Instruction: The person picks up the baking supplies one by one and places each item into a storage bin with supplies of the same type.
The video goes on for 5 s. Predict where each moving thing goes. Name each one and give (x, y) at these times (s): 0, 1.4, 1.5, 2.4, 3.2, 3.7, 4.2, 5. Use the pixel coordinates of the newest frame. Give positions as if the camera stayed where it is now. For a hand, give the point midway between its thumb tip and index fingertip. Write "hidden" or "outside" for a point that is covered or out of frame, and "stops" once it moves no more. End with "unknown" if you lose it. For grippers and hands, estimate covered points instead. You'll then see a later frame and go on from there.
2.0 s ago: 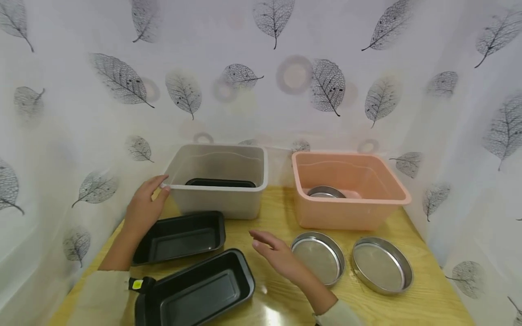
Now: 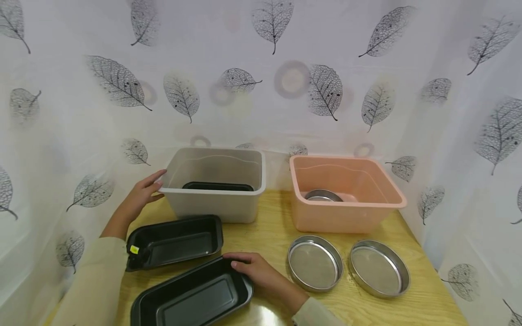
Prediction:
black rectangular loaf pan: (194, 296) (204, 294) (206, 293) (227, 238) (224, 180) (225, 162) (222, 160) (211, 169)
right hand: (226, 260) (237, 260) (239, 259) (265, 211) (265, 162) (263, 146) (256, 144) (238, 153)

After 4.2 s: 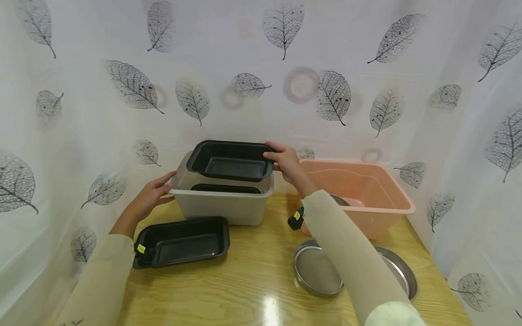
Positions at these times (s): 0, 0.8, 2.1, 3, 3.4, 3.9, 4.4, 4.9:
black rectangular loaf pan: (232, 161) (220, 171) (223, 182) (225, 189) stops
right hand: (264, 147) (247, 155) (243, 166) (242, 158) (242, 169) (243, 193) (236, 211) (228, 217)

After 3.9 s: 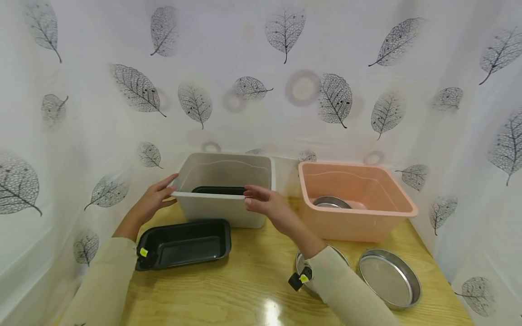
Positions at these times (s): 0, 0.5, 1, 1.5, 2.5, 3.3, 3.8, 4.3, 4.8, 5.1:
black rectangular loaf pan: (184, 244) (184, 244) (184, 244) (184, 244) (184, 246) (187, 246) (196, 250) (206, 249) (213, 245) (213, 241)
right hand: (244, 195) (238, 213) (230, 219) (222, 223) (217, 225) (221, 224) (229, 226) (241, 224) (247, 217) (249, 211)

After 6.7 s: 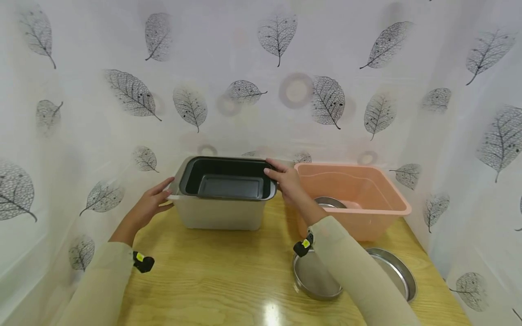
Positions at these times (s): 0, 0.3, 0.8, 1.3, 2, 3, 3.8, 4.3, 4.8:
black rectangular loaf pan: (228, 180) (229, 176) (227, 173) (218, 180) (219, 185) (223, 192) stops
left hand: (170, 183) (170, 183) (170, 183) (170, 183) (170, 183) (169, 183) (164, 188) (161, 198) (187, 219)
right hand: (264, 164) (264, 160) (257, 157) (243, 162) (238, 169) (242, 165) (266, 165) (299, 166) (343, 176)

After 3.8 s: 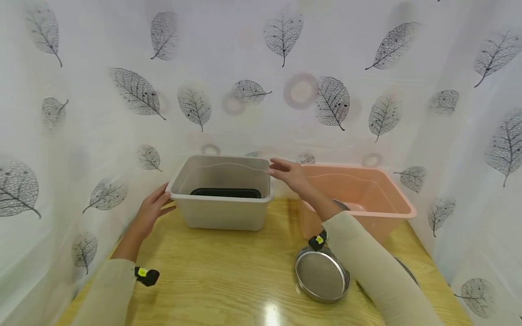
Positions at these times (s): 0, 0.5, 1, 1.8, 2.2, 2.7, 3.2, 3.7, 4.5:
left hand: (168, 187) (164, 197) (190, 218) (266, 245) (284, 250) (299, 249) (305, 251) (307, 254) (302, 256)
right hand: (269, 165) (303, 167) (347, 178) (411, 195) (408, 204) (407, 204) unknown

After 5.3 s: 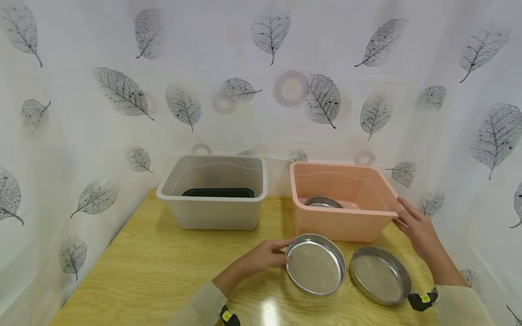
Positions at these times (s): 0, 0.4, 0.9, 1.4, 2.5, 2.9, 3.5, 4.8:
round metal sieve: (316, 264) (322, 254) (325, 230) (326, 206) (330, 180) (331, 190) (330, 194) (327, 199)
left hand: (294, 249) (299, 239) (301, 217) (302, 194) (313, 168) (320, 177) (321, 183) (329, 179)

